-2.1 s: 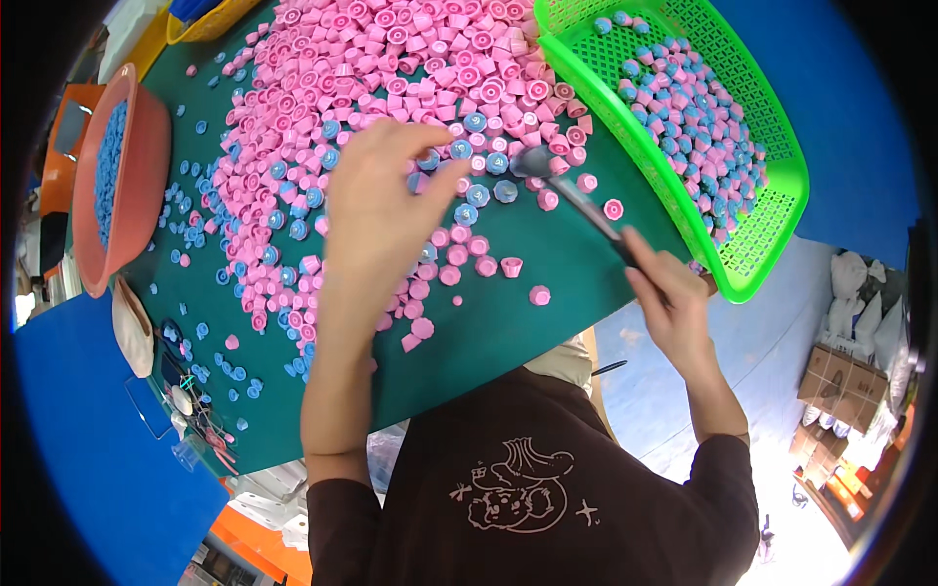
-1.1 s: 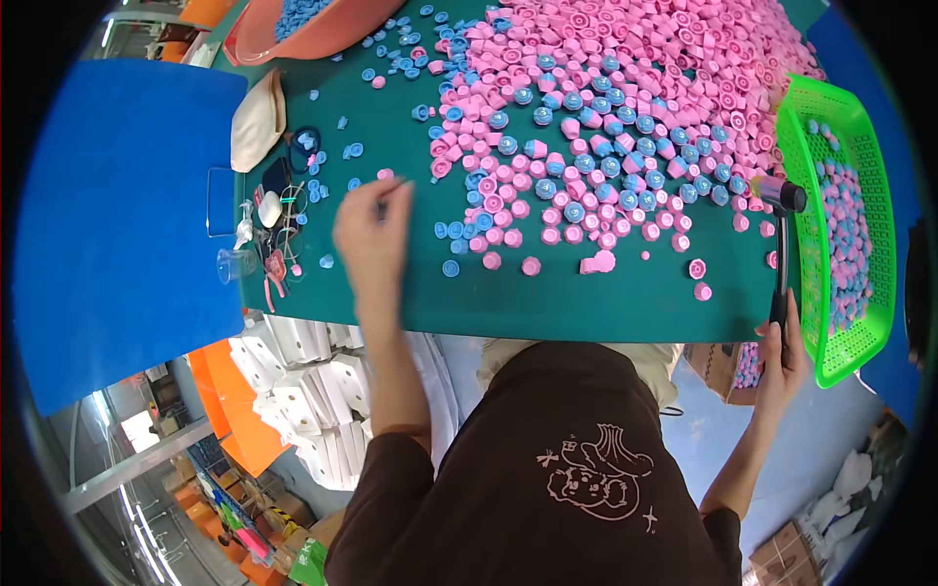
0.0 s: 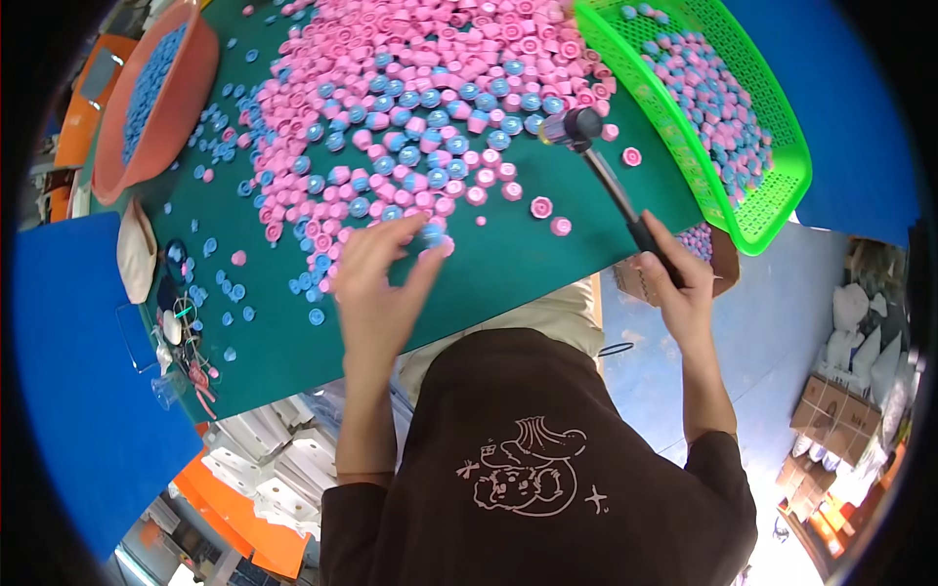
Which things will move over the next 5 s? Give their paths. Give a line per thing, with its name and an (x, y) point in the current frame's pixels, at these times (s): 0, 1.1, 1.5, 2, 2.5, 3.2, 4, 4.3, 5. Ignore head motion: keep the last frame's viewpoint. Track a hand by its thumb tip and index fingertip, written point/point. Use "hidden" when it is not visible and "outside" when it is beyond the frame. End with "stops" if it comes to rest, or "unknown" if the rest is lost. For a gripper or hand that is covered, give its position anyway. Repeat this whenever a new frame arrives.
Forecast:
small mallet with black grip: (614, 190) (623, 199) (550, 123) (448, 88) (442, 79) (453, 73) (424, 56) (467, 70) (475, 69)
small blue plastic cap: (434, 234) (543, 210) stops
small blue plastic cap: hidden (247, 321) (243, 286) (252, 295) (268, 252) (366, 65) (376, 82) hidden hidden
left hand: (428, 250)/(413, 224) (261, 297)/(235, 287) (248, 296)/(235, 291) (259, 301)/(249, 293) (272, 262)/(257, 252) (370, 100)/(372, 65) (221, 216)/(216, 211) (226, 183)/(222, 180) (243, 318)/(232, 308)
right hand: (641, 257)/(645, 213) (647, 259)/(650, 215) (589, 185)/(585, 139) (506, 129)/(487, 87) (501, 111)/(478, 72) (508, 110)/(489, 66) (490, 100)/(462, 54) (524, 116)/(506, 74) (524, 119)/(517, 83)

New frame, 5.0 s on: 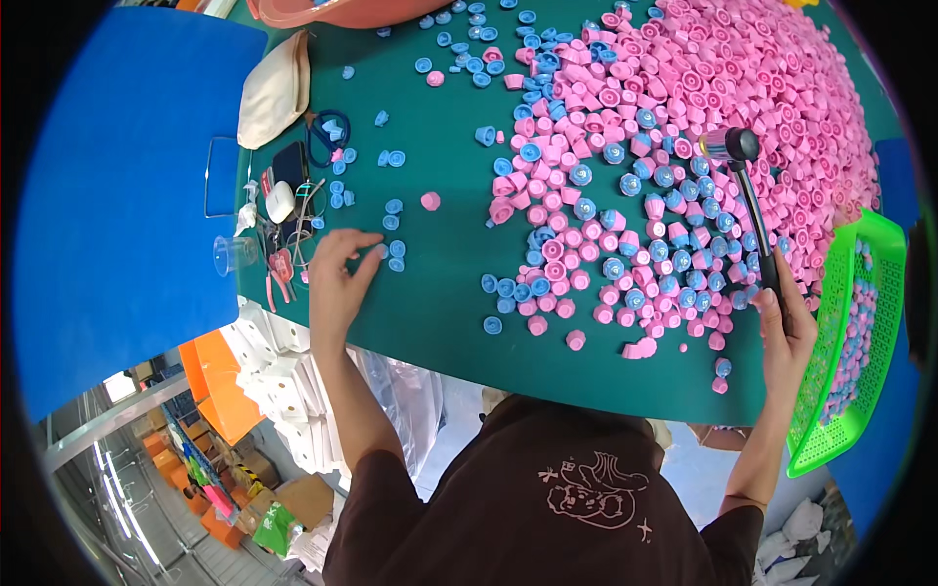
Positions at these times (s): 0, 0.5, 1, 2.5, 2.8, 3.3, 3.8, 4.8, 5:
small mallet with black grip: (756, 214) (756, 216) (746, 218) (787, 229) (744, 238) (773, 248) (773, 240) (787, 263) (781, 263)
small blue plastic cap: (383, 251) (567, 150) (674, 148) hidden hidden hidden hidden hidden hidden
small blue plastic cap: hidden hidden hidden (386, 212) (387, 206) (389, 195) (475, 166) (741, 183) (737, 181)
left hand: (379, 249)/(372, 232) (555, 166)/(558, 135) (666, 158)/(672, 135) (394, 216)/(379, 203) (388, 202)/(381, 192) (388, 204)/(379, 187) (470, 180)/(462, 152) (733, 192)/(737, 173) (730, 190)/(728, 169)
right hand: (761, 293)/(773, 254) (763, 290)/(778, 247) (757, 293)/(771, 249) (788, 298)/(802, 261) (757, 314)/(769, 271) (775, 324)/(791, 284) (780, 310)/(793, 271) (784, 326)/(800, 291) (779, 328)/(794, 294)

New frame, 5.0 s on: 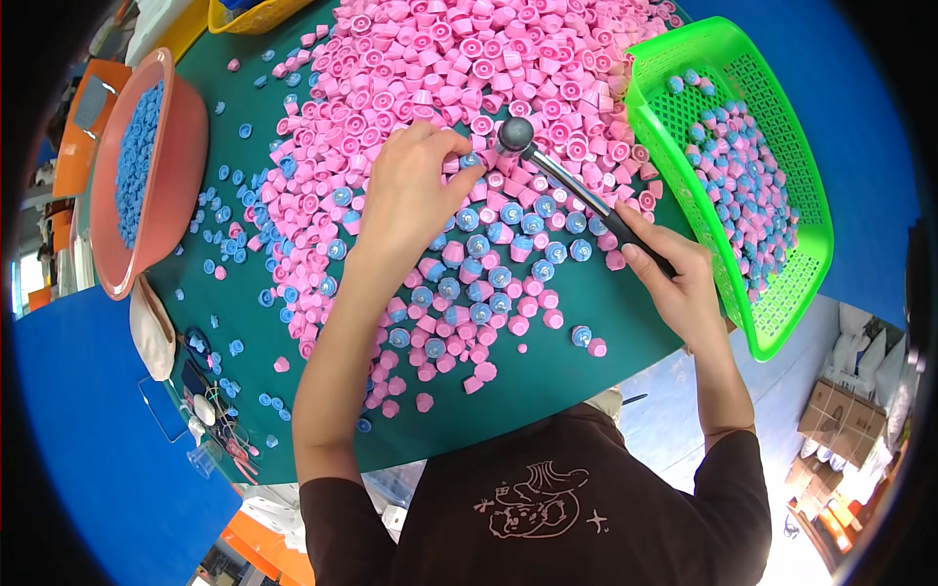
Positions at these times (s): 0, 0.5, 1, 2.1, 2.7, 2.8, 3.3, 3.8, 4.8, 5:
small mallet with black grip: (579, 190) (550, 184) (578, 166) (584, 171) (568, 159) (572, 157) (561, 169) stops
small blue plastic cap: hidden hidden hidden (255, 208) (473, 142) (468, 156) (471, 167) (432, 151) (467, 141) (462, 140)
left hand: (474, 172)/(461, 154) (398, 170)/(378, 153) (229, 245)/(222, 241) (262, 217)/(247, 202) (476, 161)/(466, 135) (488, 166)/(479, 138) (470, 183)/(462, 153) (437, 167)/(424, 141) (464, 155)/(465, 132) (461, 155)/(461, 130)
right hand: (624, 253)/(619, 206) (611, 250)/(599, 199) (625, 231)/(621, 181) (630, 231)/(619, 183) (622, 222)/(613, 178) (624, 222)/(616, 178) (618, 236)/(605, 189) stops

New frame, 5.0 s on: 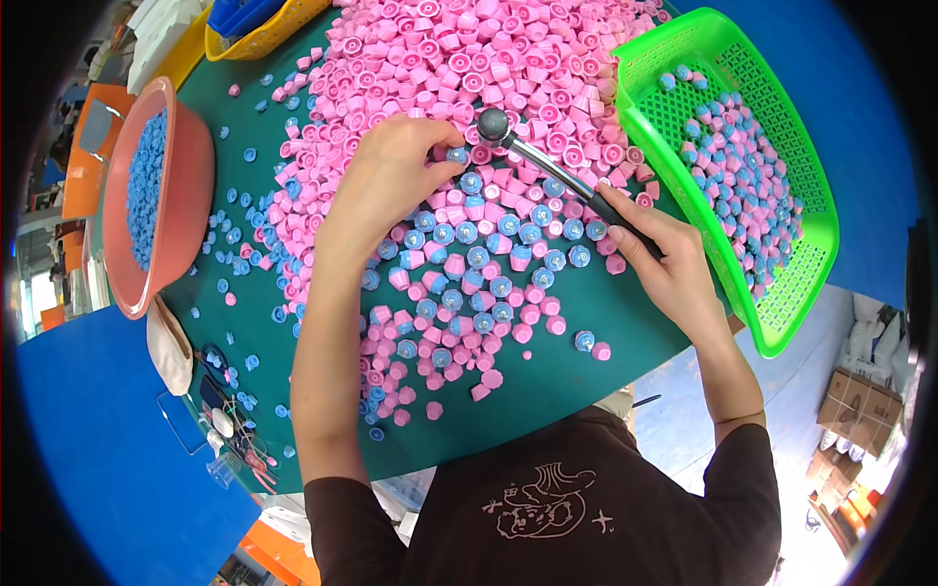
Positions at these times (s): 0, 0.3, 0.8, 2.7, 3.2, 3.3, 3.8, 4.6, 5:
small mallet with black grip: (563, 176) (558, 181) (534, 172) (584, 169) (550, 170) (577, 157) (571, 166) (570, 174) (578, 168)
left hand: (458, 170)/(456, 145) (454, 168)/(458, 147) (354, 169)/(342, 146) (483, 159)/(471, 142) (308, 167)/(297, 160) (262, 184)/(254, 180) (275, 197)/(268, 187) (268, 189)/(256, 183) (274, 186)/(263, 178)
right hand: (615, 236)/(605, 191) (611, 241)/(601, 196) (600, 228)/(581, 180) (627, 233)/(623, 186) (613, 232)/(600, 189) (627, 226)/(617, 180) (619, 230)/(610, 184) (619, 237)/(614, 191) (621, 231)/(618, 183)

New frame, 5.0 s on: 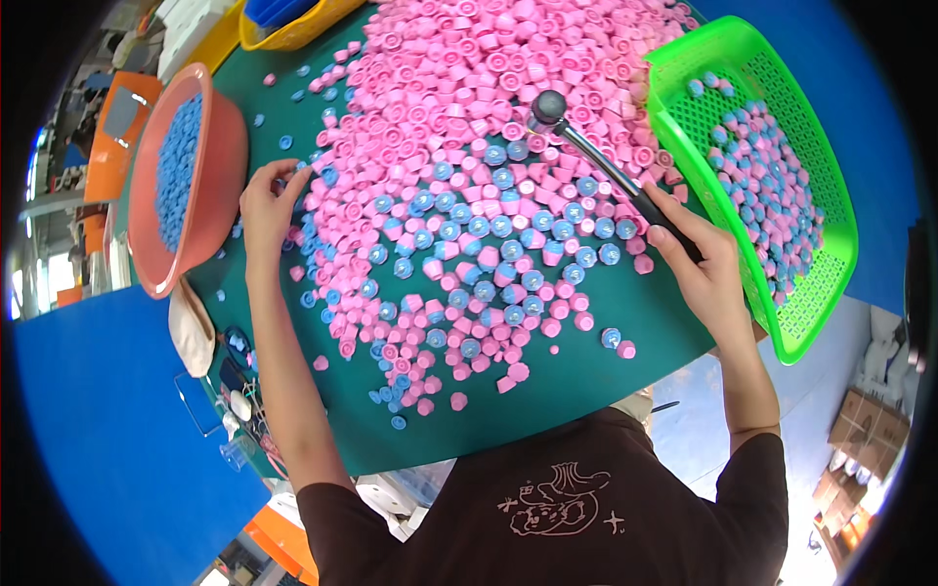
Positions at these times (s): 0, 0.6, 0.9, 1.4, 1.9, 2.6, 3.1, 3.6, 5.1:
small mallet with black grip: (611, 168) (605, 154) (604, 155) (582, 158) (611, 148) (616, 158) (622, 176) (609, 163) (623, 187)
small blue plastic cap: (302, 167) (513, 132) stops
left hand: (309, 173)/(298, 164) (502, 137)/(514, 120) (504, 139)/(518, 122) (397, 114)/(393, 93) (317, 153)/(313, 146) (524, 147)/(515, 120) (531, 156)/(529, 134) (456, 148)/(442, 118) (284, 232)/(273, 230)
right hand: (651, 232)/(649, 185) (648, 216)/(644, 171) (644, 216)/(642, 172) (639, 217)/(627, 167) (656, 219)/(650, 175) (652, 222)/(652, 176) (656, 237)/(656, 192) (657, 236)/(649, 189) (668, 249)/(663, 201)

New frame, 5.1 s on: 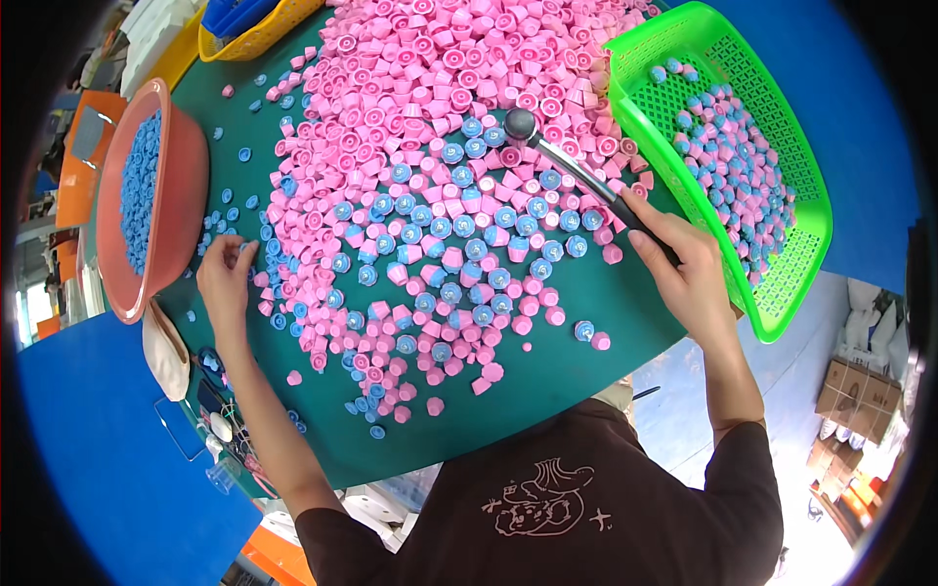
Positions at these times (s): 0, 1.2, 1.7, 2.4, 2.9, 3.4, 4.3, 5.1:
small mallet with black grip: (588, 177) (563, 228) (532, 260) (566, 233) (562, 244) (588, 198) (540, 271) (571, 257)
small blue plastic cap: hidden (264, 271) (263, 269) (474, 225) (475, 223) hidden hidden hidden
small blue plastic cap: hidden hidden hidden hidden hidden hidden (268, 243) (472, 254)
left hand: (250, 246)/(238, 244) (261, 276)/(249, 267) (266, 277)/(254, 265) (476, 238)/(468, 219) (456, 234)/(442, 210) (251, 280)/(243, 275) (270, 246)/(257, 237) (474, 266)/(470, 244)
right hand: (638, 237)/(630, 189) (622, 276)/(606, 235) (603, 303)/(583, 261) (619, 291)/(610, 242) (620, 302)/(611, 254) (632, 270)/(626, 222) (609, 319)/(589, 278) (619, 311)/(610, 268)

